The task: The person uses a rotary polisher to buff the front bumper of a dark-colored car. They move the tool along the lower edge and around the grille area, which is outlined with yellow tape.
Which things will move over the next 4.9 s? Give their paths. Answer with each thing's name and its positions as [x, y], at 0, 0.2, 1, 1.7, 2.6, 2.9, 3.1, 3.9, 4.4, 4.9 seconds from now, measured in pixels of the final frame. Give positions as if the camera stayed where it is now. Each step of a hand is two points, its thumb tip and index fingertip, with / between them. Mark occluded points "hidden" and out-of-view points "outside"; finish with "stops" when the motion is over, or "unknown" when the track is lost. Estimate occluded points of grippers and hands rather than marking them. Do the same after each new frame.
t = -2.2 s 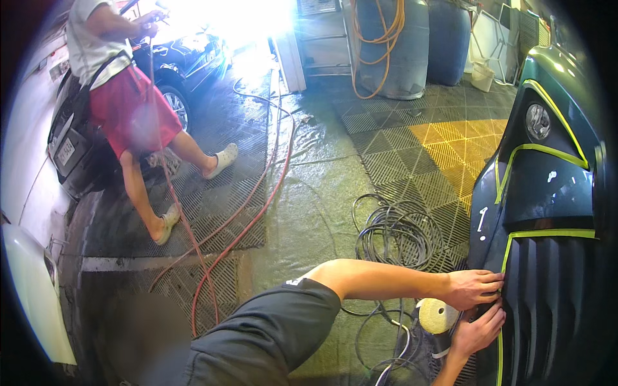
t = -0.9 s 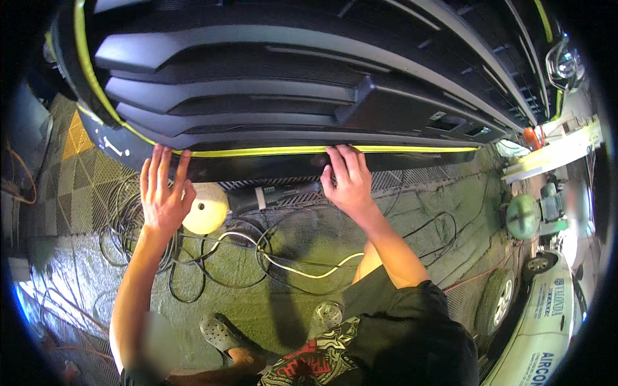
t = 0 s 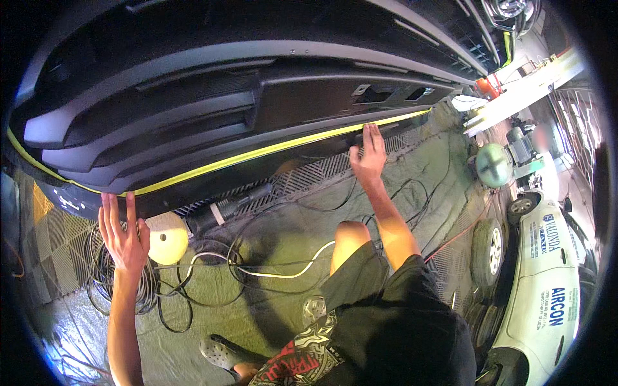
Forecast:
rotary polisher with yellow pad: [203, 220] [203, 220] [203, 220] [206, 232] [236, 263] [270, 225] [270, 224] [244, 237] [262, 231] [161, 253]
left hand: [134, 219]/[128, 193] [135, 219]/[128, 192] [132, 253]/[128, 244] [128, 279]/[131, 278] [253, 285]/[248, 249] [307, 242]/[276, 228] [305, 234]/[276, 221] [278, 244]/[249, 229] [285, 248]/[257, 231] [185, 261]/[165, 239]
right hand: [357, 145]/[365, 124] [349, 153]/[357, 128] [307, 208]/[303, 200] [216, 250]/[204, 222] [298, 292]/[299, 257] [313, 262]/[317, 238] [302, 257]/[304, 234] [287, 261]/[287, 239] [288, 263]/[289, 244] [238, 271]/[226, 235]

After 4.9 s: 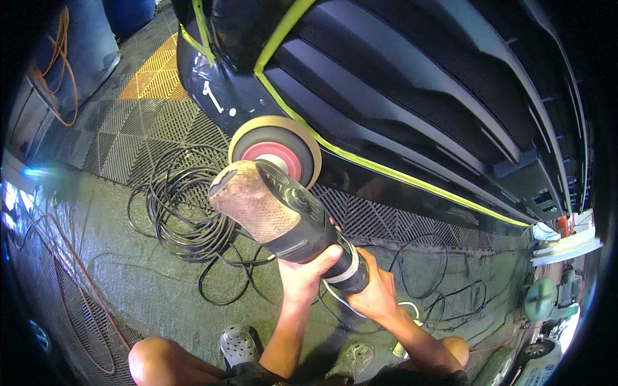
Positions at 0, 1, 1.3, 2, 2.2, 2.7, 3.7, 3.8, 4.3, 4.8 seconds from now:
rotary polisher with yellow pad: [290, 224] [168, 191] [165, 189] [206, 196] [220, 200] [284, 251] [198, 198] [193, 193] [202, 191] [220, 201]
left hand: [337, 249]/[314, 215] [249, 189]/[251, 170] [255, 183]/[248, 161] [265, 185]/[253, 163] [253, 183]/[255, 167] [341, 254]/[324, 236] [255, 190]/[250, 170] [248, 186]/[246, 166] [254, 186]/[245, 165] [263, 198]/[254, 172]
right hand: [345, 284]/[360, 246] [285, 293]/[322, 238] [286, 290]/[325, 235] [290, 289]/[325, 237] [290, 290]/[325, 235] [335, 319]/[372, 266] [274, 284]/[314, 225] [269, 282]/[311, 221] [265, 284]/[309, 223] [270, 290]/[315, 230]

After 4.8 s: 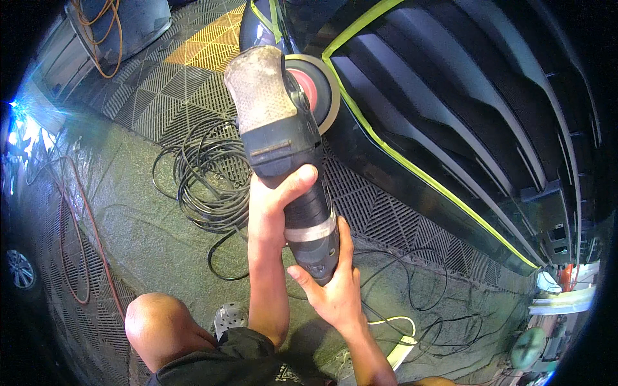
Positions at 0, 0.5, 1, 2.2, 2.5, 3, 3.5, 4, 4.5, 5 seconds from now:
rotary polisher with yellow pad: [286, 152] [300, 207] [278, 149] [258, 156] [289, 152] [296, 148] [292, 152] [297, 157] [307, 195] [293, 186]
left hand: [310, 172]/[301, 149] [322, 235]/[317, 204] [297, 168]/[298, 153] [255, 193]/[275, 151] [294, 174]/[317, 158] [294, 158]/[308, 147] [289, 164]/[315, 156] [295, 171]/[311, 154] [318, 223]/[330, 194] [298, 224]/[318, 191]
right hand: [289, 269]/[344, 220] [304, 303]/[355, 259] [279, 260]/[332, 213] [281, 288]/[324, 219] [305, 278]/[346, 215] [311, 262]/[339, 206] [304, 273]/[338, 214] [311, 274]/[343, 213] [334, 295]/[361, 238] [313, 284]/[352, 233]

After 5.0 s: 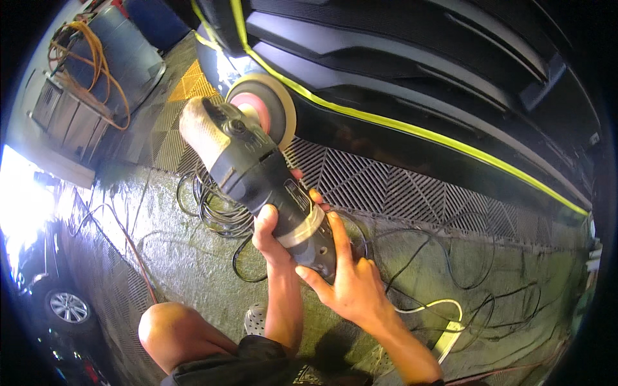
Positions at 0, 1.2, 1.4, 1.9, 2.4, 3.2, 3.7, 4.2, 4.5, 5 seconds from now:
rotary polisher with yellow pad: [259, 176] [303, 218] [279, 199] [236, 157] [242, 163] [281, 195] [282, 193] [414, 241] [350, 217] [318, 208]
left hand: [264, 209]/[294, 175] [327, 261]/[335, 219] [304, 241]/[311, 204] [250, 184]/[262, 157] [257, 202]/[274, 172] [313, 238]/[312, 208] [314, 234]/[313, 205] [416, 292]/[391, 229] [381, 271]/[372, 230] [360, 255]/[356, 214]
right hand: [301, 271]/[339, 211] [335, 307]/[375, 253] [317, 288]/[354, 238] [270, 247]/[305, 190] [267, 270]/[312, 209] [302, 276]/[333, 214] [303, 270]/[335, 209] [374, 296]/[422, 266] [352, 281]/[391, 240] [354, 275]/[373, 224]

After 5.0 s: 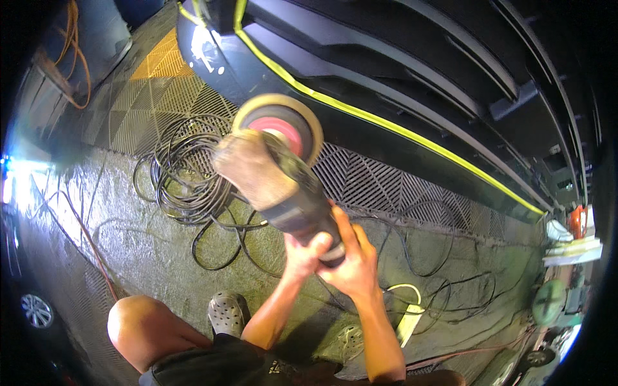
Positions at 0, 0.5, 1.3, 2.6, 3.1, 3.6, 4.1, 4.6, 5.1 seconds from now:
rotary polisher with yellow pad: [285, 193] [309, 200] [293, 197] [298, 197] [317, 206] [414, 245] [314, 209] [382, 230] [424, 238]
left hand: [328, 239]/[321, 200] [339, 250]/[326, 209] [331, 244]/[320, 208] [326, 246]/[312, 208] [344, 256]/[333, 219] [402, 280]/[399, 220] [351, 249]/[330, 216] [402, 265]/[393, 237] [433, 274]/[413, 225]
right hand: [319, 260]/[338, 209] [320, 263]/[349, 220] [308, 261]/[343, 214] [297, 262]/[339, 222] [312, 265]/[354, 231] [361, 272]/[387, 272] [331, 269]/[362, 227] [373, 272]/[406, 247] [399, 271]/[426, 256]

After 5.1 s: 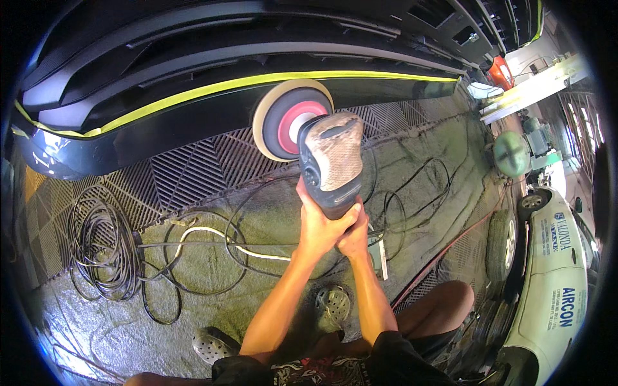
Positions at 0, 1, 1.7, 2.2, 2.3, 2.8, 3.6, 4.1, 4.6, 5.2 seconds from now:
rotary polisher with yellow pad: [328, 174] [371, 168] [400, 151] [411, 149] [414, 147] [416, 141] [349, 164] [285, 202] [163, 229] [274, 200]
left hand: [358, 206]/[306, 169] [384, 200]/[343, 155] [398, 187]/[378, 144] [408, 181]/[388, 139] [411, 179]/[389, 134] [426, 159]/[400, 153] [364, 197]/[317, 177] [299, 243]/[261, 207] [177, 252]/[174, 202] [278, 224]/[310, 173]
right hand: [325, 220]/[345, 188] [349, 211]/[363, 192] [364, 191]/[373, 181] [378, 180]/[380, 173] [386, 180]/[385, 172] [395, 174]/[391, 168] [310, 221]/[330, 202] [260, 267]/[295, 227] [234, 248]/[192, 192] [353, 223]/[300, 178]

